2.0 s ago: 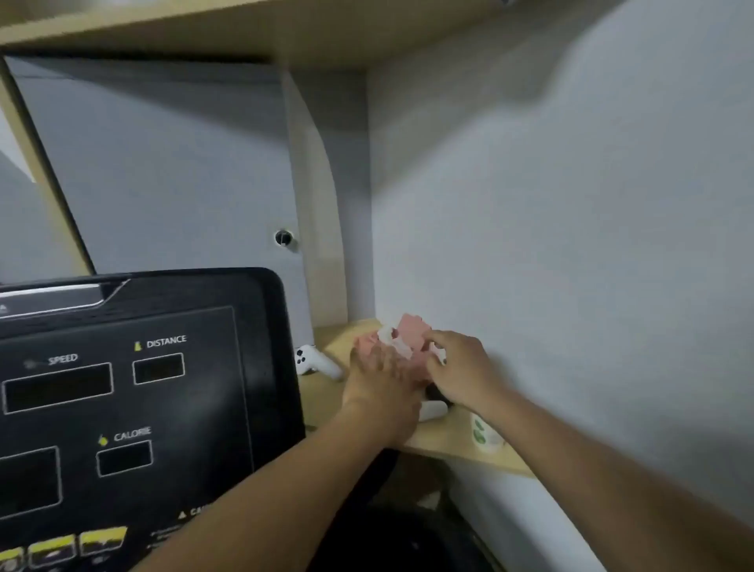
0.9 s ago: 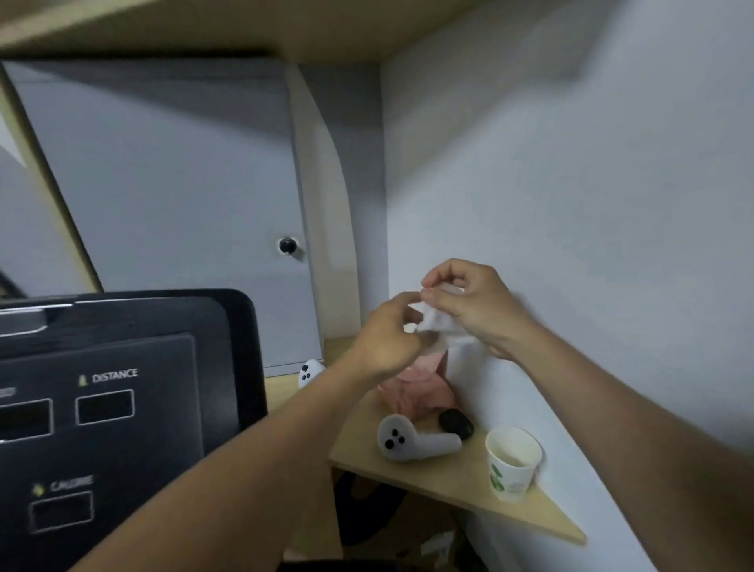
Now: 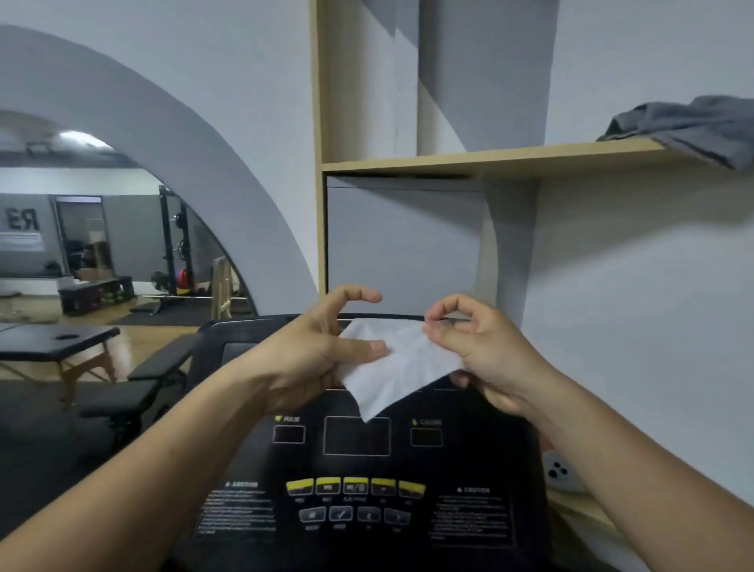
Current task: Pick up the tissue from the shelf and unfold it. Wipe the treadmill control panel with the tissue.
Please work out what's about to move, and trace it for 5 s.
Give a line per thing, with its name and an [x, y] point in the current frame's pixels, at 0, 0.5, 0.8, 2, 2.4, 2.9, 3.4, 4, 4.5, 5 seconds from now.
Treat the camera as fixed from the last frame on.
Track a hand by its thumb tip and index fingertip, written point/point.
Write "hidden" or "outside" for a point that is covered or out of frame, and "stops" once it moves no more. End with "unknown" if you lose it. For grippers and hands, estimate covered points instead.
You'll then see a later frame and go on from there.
white tissue: [389, 363] [222, 389] [183, 385] [229, 315] [241, 318] [271, 321] [318, 338] [376, 310] [432, 337] [478, 320]
left hand: [384, 353]/[387, 314] [203, 375]/[225, 330] [163, 363]/[171, 322] [227, 349]/[225, 313] [239, 344]/[237, 311] [273, 362]/[271, 326] [321, 382]/[318, 342] [380, 346]/[376, 313] [431, 375]/[429, 337] [486, 362]/[486, 322]
right hand: [421, 328]/[426, 324] [241, 330]/[256, 349] [213, 365]/[224, 337] [232, 350]/[245, 316] [251, 350]/[262, 316] [282, 372]/[291, 332] [327, 383]/[334, 345] [387, 356]/[397, 322] [440, 383]/[448, 344] [494, 373]/[504, 335]

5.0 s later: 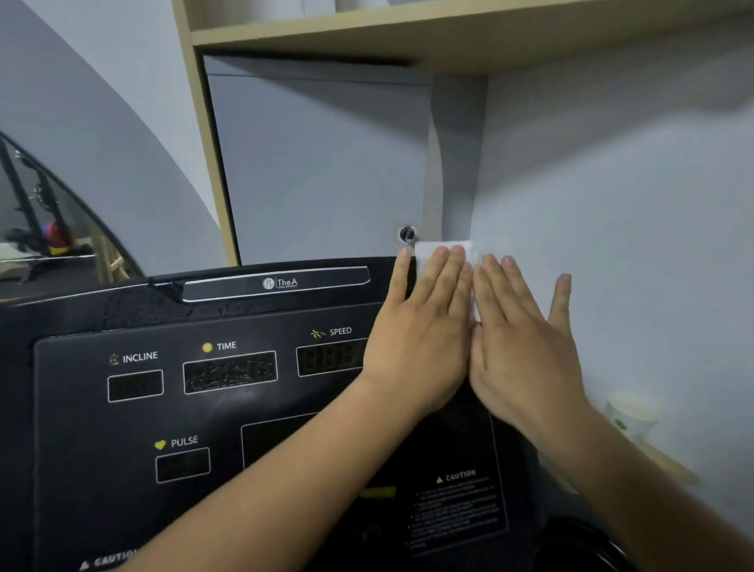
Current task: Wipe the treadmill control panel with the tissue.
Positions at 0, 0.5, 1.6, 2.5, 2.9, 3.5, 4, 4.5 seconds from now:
white tissue: [454, 255] [375, 267] outside [56, 421] [71, 494] [107, 383] [166, 354] [227, 318]
left hand: [472, 312]/[463, 256] [356, 341]/[357, 290] [14, 397]/[3, 332] [48, 461]/[44, 389] [67, 559]/[62, 475] [114, 437]/[105, 366] [172, 415]/[156, 342] [243, 385]/[220, 320]
right hand: [478, 324]/[485, 270] [374, 342]/[382, 283] [36, 401]/[42, 324] [93, 475]/[88, 391] [115, 557]/[102, 464] [149, 456]/[149, 377] [191, 433]/[199, 359] [262, 393]/[263, 327]

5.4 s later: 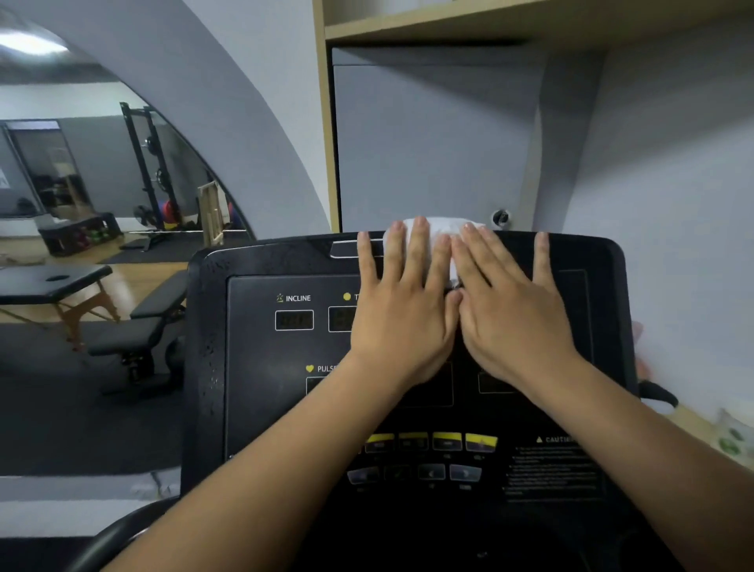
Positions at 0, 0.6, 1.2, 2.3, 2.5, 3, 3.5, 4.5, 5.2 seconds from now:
white tissue: [438, 236] [240, 256] [209, 265] [215, 463] [217, 449] [228, 492] [233, 400] [268, 280] [342, 302]
left hand: [451, 286]/[431, 235] [251, 311]/[229, 258] [224, 309]/[209, 263] [221, 532]/[218, 464] [219, 495]/[220, 431] [220, 565]/[225, 497] [222, 473]/[233, 416] [278, 335]/[271, 285] [349, 360]/[341, 310]
right hand: [463, 290]/[462, 243] [266, 315]/[259, 260] [236, 318]/[234, 265] [256, 540]/[234, 468] [259, 493]/[242, 428] [249, 564]/[245, 481] [246, 485]/[258, 414] [291, 333]/[289, 280] [362, 376]/[359, 314]

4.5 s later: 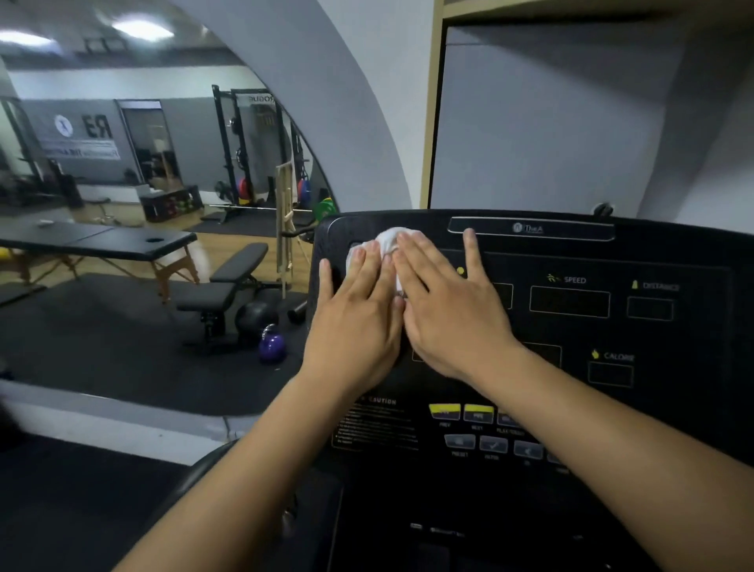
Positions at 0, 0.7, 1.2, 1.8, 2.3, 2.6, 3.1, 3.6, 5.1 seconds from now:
white tissue: [389, 248] [454, 276] [532, 237] [614, 268] [683, 292] [749, 260] [735, 359] [709, 366] [525, 328]
left hand: [396, 298]/[387, 253] [458, 331]/[450, 283] [534, 288]/[528, 242] [621, 332]/[609, 281] [701, 350]/[677, 294] outside/[739, 279] outside/[722, 359] [720, 426]/[688, 358] [528, 386]/[512, 337]
right hand: [405, 299]/[404, 250] [468, 348]/[469, 289] [533, 317]/[545, 253] [615, 354]/[621, 294] [694, 370]/[697, 313] outside/[753, 291] [734, 441]/[733, 366] [706, 434]/[713, 363] [532, 395]/[536, 336]

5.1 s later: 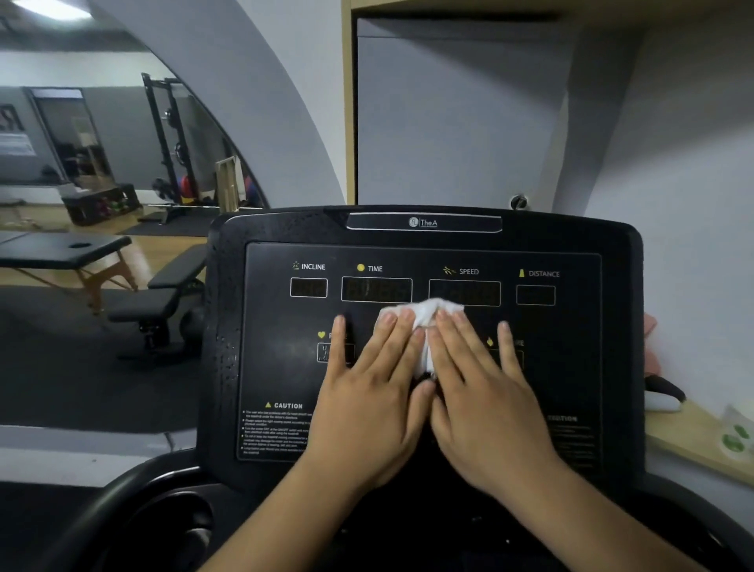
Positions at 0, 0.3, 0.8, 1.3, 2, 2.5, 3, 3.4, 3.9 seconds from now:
white tissue: [424, 321] [383, 292] [311, 299] [262, 320] [231, 343] [263, 349] [313, 379] [356, 360] [381, 365]
left hand: [424, 379]/[414, 331] [378, 344]/[372, 303] [310, 355]/[303, 311] [260, 382]/[252, 337] [237, 399]/[234, 352] [274, 419]/[270, 368] [324, 446]/[321, 387] [370, 429]/[362, 370] [393, 443]/[386, 380]
right hand: [431, 386]/[438, 328] [386, 353]/[395, 300] [319, 367]/[328, 309] [274, 385]/[278, 328] [244, 406]/[241, 342] [286, 433]/[285, 367] [334, 476]/[325, 393] [374, 453]/[369, 379] [399, 467]/[392, 390]

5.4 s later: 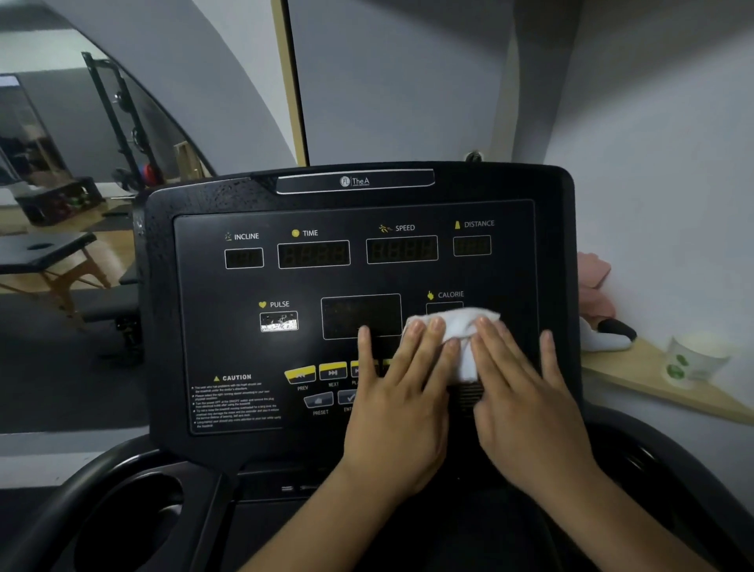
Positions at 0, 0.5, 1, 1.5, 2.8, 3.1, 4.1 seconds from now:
white tissue: [462, 333] [498, 313] [539, 295] [564, 306] [503, 298] [477, 306] [218, 292]
left hand: [443, 393]/[445, 340] [496, 374]/[483, 319] [530, 356]/[518, 300] [549, 375]/[536, 313] [498, 358]/[488, 303] [463, 356]/[456, 303] [212, 351]/[205, 302]
right hand: [489, 395]/[482, 335] [514, 367]/[520, 310] [551, 343]/[562, 297] [583, 346]/[584, 314] [513, 340]/[527, 292] [480, 357]/[490, 305] [224, 361]/[219, 296]

